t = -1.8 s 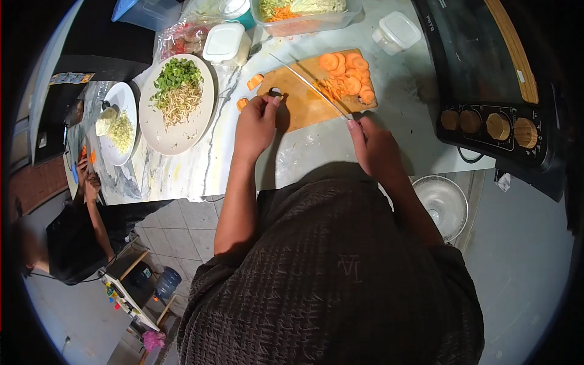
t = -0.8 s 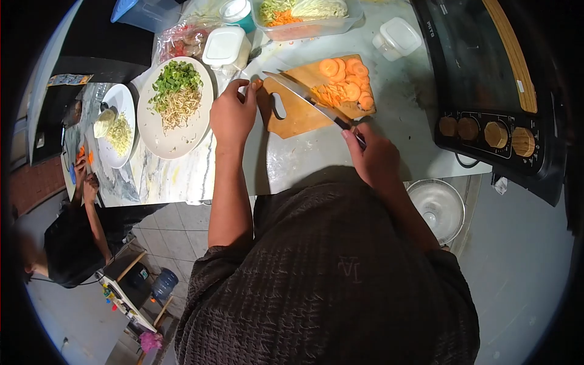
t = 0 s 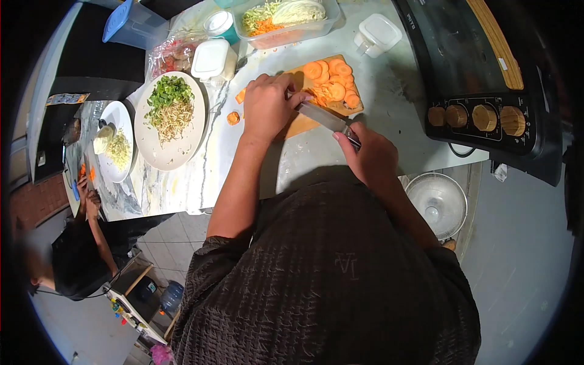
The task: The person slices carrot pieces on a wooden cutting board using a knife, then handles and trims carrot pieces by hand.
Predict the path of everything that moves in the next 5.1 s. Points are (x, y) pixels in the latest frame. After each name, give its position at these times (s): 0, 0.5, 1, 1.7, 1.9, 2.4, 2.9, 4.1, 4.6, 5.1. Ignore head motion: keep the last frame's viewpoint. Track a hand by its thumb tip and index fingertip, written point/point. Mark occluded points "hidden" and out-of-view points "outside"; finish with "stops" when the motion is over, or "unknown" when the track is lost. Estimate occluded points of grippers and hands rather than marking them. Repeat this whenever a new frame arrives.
kitchen knife: (321, 116) (316, 116) (311, 113) (310, 110) (307, 112) (311, 109) (307, 111) (306, 103) (305, 101) (308, 91)
carrot chunk: (241, 96) hidden hidden (238, 88) (235, 89) (259, 92) (251, 98) (289, 111) (293, 110) (298, 108)
left hand: (308, 99)/(289, 93) (289, 83)/(279, 84) (240, 94)/(238, 88) (233, 96)/(233, 94) (230, 96)/(230, 92) (255, 99)/(258, 96) (249, 101)/(254, 101) (286, 122)/(288, 115) (291, 119)/(289, 111) (293, 112)/(290, 106)
right hand: (337, 136)/(353, 137) (338, 139)/(353, 140) (340, 140)/(351, 152) (343, 139)/(350, 148) (341, 141)/(350, 148) (341, 139)/(348, 152) (335, 138)/(343, 149) (326, 141)/(330, 148) (326, 133)/(334, 145) (332, 126)/(341, 141)

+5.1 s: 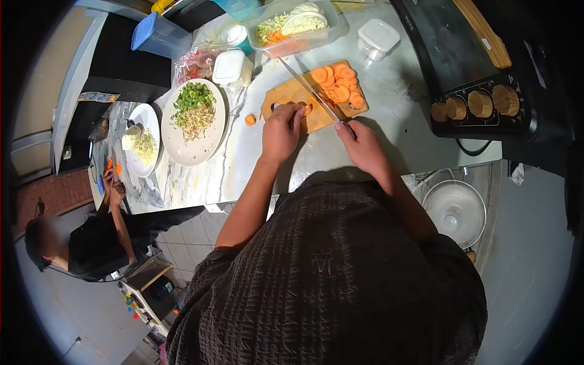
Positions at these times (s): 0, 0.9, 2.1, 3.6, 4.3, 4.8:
left hand: (302, 113)/(300, 108) (304, 113)/(297, 112) (287, 103)/(286, 111) (297, 109)/(290, 111) (297, 109)/(291, 111) (295, 140)/(291, 141)

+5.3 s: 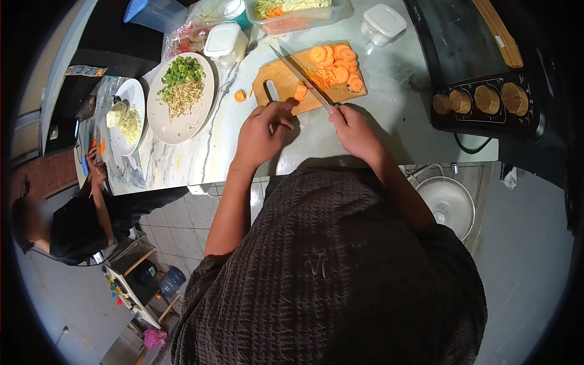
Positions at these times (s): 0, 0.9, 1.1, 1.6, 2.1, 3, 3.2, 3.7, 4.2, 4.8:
left hand: (277, 128)/(285, 106) (304, 97)/(294, 93) (302, 93)/(294, 88) (302, 88)/(293, 97) (305, 91)/(292, 104) (303, 89)/(289, 97) (306, 86)/(295, 92) stops

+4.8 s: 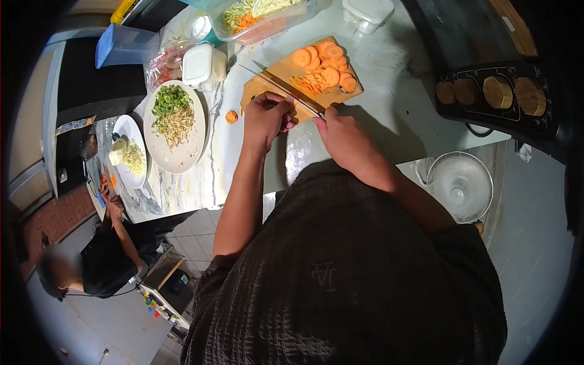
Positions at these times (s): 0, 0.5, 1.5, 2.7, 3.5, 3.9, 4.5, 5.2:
kitchen knife: (286, 93) (285, 91) (289, 93) (302, 95) (290, 95) (288, 97) (289, 95) (299, 96)

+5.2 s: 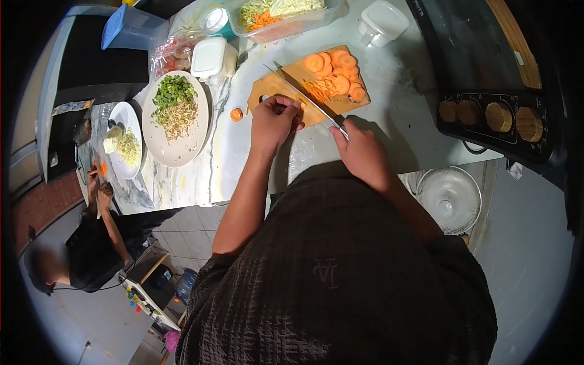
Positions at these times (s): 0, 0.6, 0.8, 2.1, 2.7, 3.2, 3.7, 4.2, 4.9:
kitchen knife: (308, 100) (303, 103) (301, 103) (309, 97) (307, 97) (301, 99) (298, 99) (297, 97) (305, 99)
right hand: (334, 130)/(345, 133) (330, 131)/(342, 134) (328, 134)/(342, 136) (335, 129)/(347, 132) (329, 130)/(341, 134) (325, 133)/(339, 137) (326, 133)/(339, 135) (321, 127)/(335, 130) (330, 132)/(343, 137)

